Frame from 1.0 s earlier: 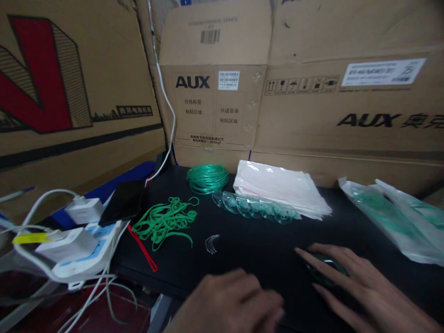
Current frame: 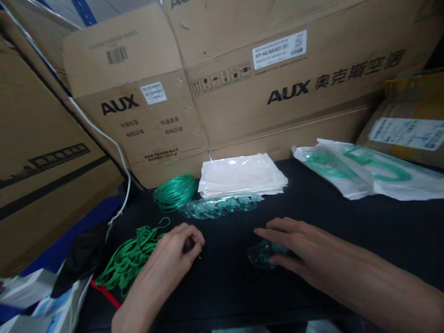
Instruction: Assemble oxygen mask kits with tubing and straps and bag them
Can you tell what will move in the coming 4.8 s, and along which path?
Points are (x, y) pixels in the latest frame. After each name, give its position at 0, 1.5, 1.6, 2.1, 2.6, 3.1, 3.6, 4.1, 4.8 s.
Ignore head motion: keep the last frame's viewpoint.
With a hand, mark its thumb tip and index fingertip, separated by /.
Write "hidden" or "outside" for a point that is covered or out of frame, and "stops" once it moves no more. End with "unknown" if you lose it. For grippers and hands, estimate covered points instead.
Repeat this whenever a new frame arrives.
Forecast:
clear green oxygen mask: (265, 254) (258, 255) (257, 254) (257, 258) (247, 231) (240, 225) (243, 228) (244, 232) (244, 238)
metal nose clip: hidden (238, 249) (238, 249) (241, 266) (232, 224) (226, 218) (234, 230) (237, 231) (238, 231)
left hand: (198, 241)/(202, 246) (238, 257)/(243, 243) (237, 256)/(244, 242) (235, 253)/(237, 246) (229, 226)/(229, 243) (227, 224)/(231, 232) (234, 234)/(235, 232) stops
right hand: (273, 259)/(255, 233) (257, 264)/(249, 257) (256, 263)/(247, 255) (260, 267)/(243, 258) (248, 237)/(233, 230) (238, 227)/(232, 211) (238, 242)/(238, 222) (240, 233)/(237, 225) (237, 236)/(233, 229)

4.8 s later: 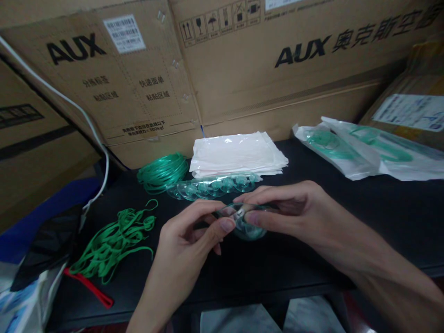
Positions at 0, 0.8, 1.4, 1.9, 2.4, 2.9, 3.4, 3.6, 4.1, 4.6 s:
clear green oxygen mask: (246, 223) (251, 228) (254, 233) (257, 232) (252, 239) (251, 252) (249, 248) (236, 210) (235, 214) (247, 202)
metal nose clip: (239, 215) (244, 223) (248, 228) (243, 233) (248, 252) (247, 280) (227, 230) (222, 215) (219, 205) (237, 199)
left hand: (234, 218)/(235, 214) (240, 228)/(239, 223) (242, 233)/(240, 232) (234, 235)/(235, 240) (242, 257)/(244, 254) (236, 254)/(245, 273) (237, 250)/(246, 266) (219, 217)/(217, 222) (217, 203)/(231, 200) (147, 207)/(158, 209)
right hand: (240, 221)/(234, 212) (249, 229)/(242, 220) (252, 238)/(246, 230) (252, 256)/(244, 234) (256, 265)/(254, 256) (246, 280)/(247, 300) (238, 273)/(239, 251) (228, 235)/(228, 189) (236, 212)/(224, 191) (244, 204)/(233, 191)

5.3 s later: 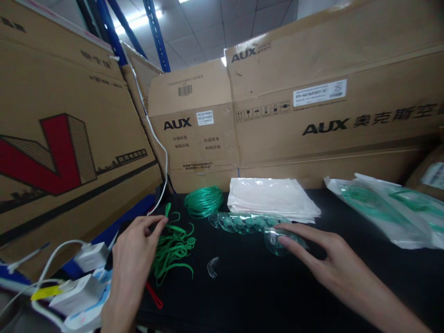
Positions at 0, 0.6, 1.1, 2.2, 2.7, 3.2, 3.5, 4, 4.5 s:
clear green oxygen mask: (283, 241) (292, 238) (310, 260) (318, 257) (316, 257) (312, 263) (313, 268) (307, 269) (294, 250)
metal nose clip: (273, 239) (281, 233) (294, 256) (302, 251) (300, 251) (297, 257) (298, 263) (292, 264) (283, 242)
green elastic strap: (169, 217) (221, 243) (282, 269) (282, 269) (262, 240) (271, 241) (277, 268) (276, 271) (288, 289)
left hand: (163, 220)/(164, 222) (211, 219)/(209, 213) (248, 252)/(256, 252) (289, 275)/(293, 262) (280, 266)/(280, 247) (271, 260)/(279, 258) (270, 270)/(271, 264) (266, 258)/(280, 271) (276, 255)/(281, 258)
right hand: (280, 238)/(271, 228) (289, 233)/(279, 225) (304, 258)/(296, 243) (311, 252)/(306, 241) (308, 254)/(304, 243) (306, 259)/(300, 248) (307, 263)/(301, 258) (303, 265)/(296, 260) (292, 247)/(286, 241)

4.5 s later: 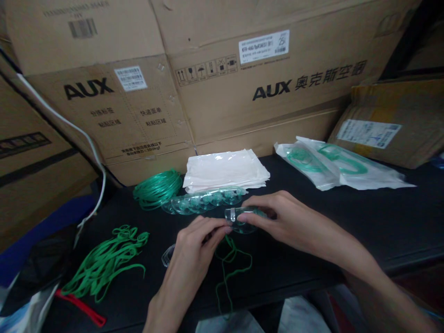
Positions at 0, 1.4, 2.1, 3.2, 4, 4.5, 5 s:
clear green oxygen mask: (243, 219) (235, 220) (227, 225) (218, 221) (226, 234) stops
metal nose clip: (232, 215) (225, 205) hidden hidden hidden hidden hidden
green elastic strap: (230, 264) (240, 270) (235, 272) (214, 263) (229, 270) (231, 263) (228, 265)
left hand: (227, 229)/(232, 230) (218, 227)/(217, 223) (229, 233)/(228, 212) (213, 224)/(215, 214) (228, 269)/(231, 270) (233, 281)/(233, 282) (227, 288)/(231, 294)
right hand: (239, 218)/(237, 212) (227, 216)/(231, 226) (232, 221)/(223, 219) (261, 220)/(253, 219) unknown

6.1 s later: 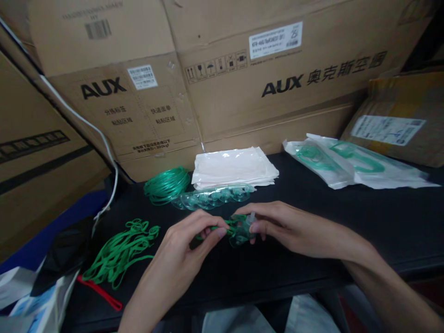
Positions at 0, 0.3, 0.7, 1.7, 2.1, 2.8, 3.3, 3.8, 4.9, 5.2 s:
clear green oxygen mask: (241, 228) (240, 230) (240, 231) (239, 234) (238, 232) (233, 230) (232, 223) (237, 208) (271, 191) (276, 190)
green elastic strap: (223, 228) (223, 232) (222, 231) (223, 270) (222, 271) (216, 266) (216, 238) (225, 225) (241, 222) (250, 219)
left hand: (224, 231)/(231, 234) (226, 232)/(232, 236) (226, 235)/(232, 239) (231, 234)/(235, 217) (228, 234)/(235, 220) (225, 232)/(230, 218) (225, 220)/(227, 216) (233, 225)/(225, 212) (206, 223)/(212, 220) (173, 177)/(174, 177)
right hand: (247, 226)/(231, 223) (246, 228)/(233, 232) (245, 228)/(235, 234) (239, 224)/(236, 230) (244, 221)/(244, 231) (260, 214)/(262, 223) (235, 212)/(239, 215) (232, 211)/(240, 200) (265, 201)/(255, 182) (263, 198)/(256, 187)

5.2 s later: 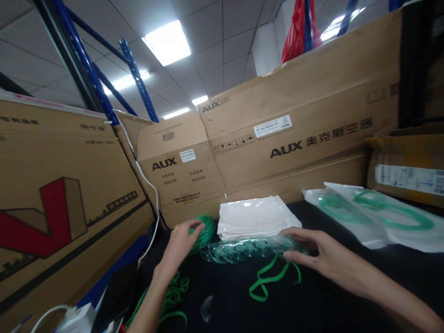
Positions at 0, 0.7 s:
left hand: (204, 226)/(205, 226) (199, 214)/(197, 214)

